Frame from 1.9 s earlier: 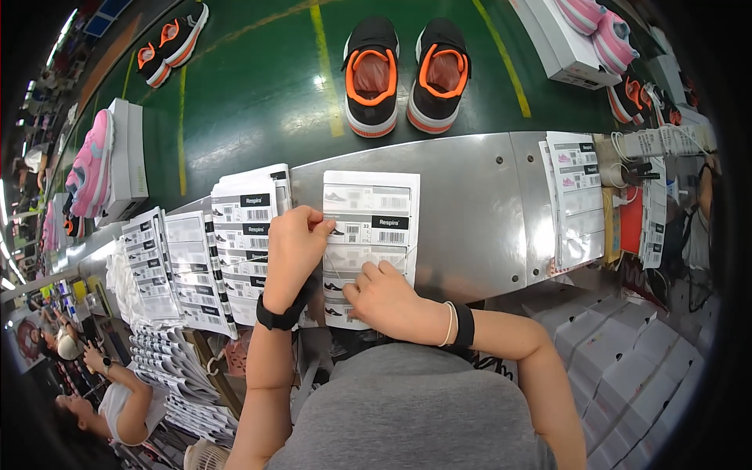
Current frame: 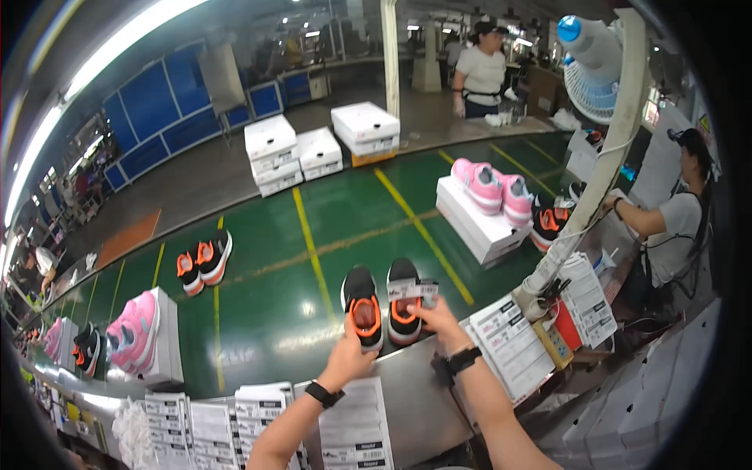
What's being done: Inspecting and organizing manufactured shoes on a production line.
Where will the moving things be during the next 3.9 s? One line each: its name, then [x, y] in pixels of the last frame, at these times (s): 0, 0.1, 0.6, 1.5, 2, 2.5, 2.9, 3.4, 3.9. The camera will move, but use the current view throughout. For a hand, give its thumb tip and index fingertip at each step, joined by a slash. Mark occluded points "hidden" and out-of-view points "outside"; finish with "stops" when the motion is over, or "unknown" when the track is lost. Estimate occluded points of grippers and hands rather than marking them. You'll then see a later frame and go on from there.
white barcode label: [412, 290] [408, 283] [435, 252] stops
black and orange sneaker: [362, 308] [367, 301] [399, 285] stops
black and orange sneaker: [403, 303] [401, 297] [428, 270] stops
pair of black and orange sneakers: [204, 263] [204, 263] [204, 263] [245, 290] [283, 313] [374, 407] [375, 414] [374, 407] [382, 393]
left hand: [373, 350]/[342, 314] [390, 338]/[353, 301] [275, 297]/[248, 257] [224, 270]/[206, 250] [271, 320]/[267, 318] [370, 425]/[349, 390] [383, 413]/[361, 377] [382, 418]/[367, 380] [383, 428]/[357, 386]
right hand: [405, 302]/[426, 288] [411, 296]/[424, 287] [404, 413]/[414, 361] [400, 422]/[400, 367] [398, 416]/[407, 360] [408, 415]/[415, 372] [397, 420]/[375, 394] [390, 412]/[394, 404] [410, 412]/[427, 374]

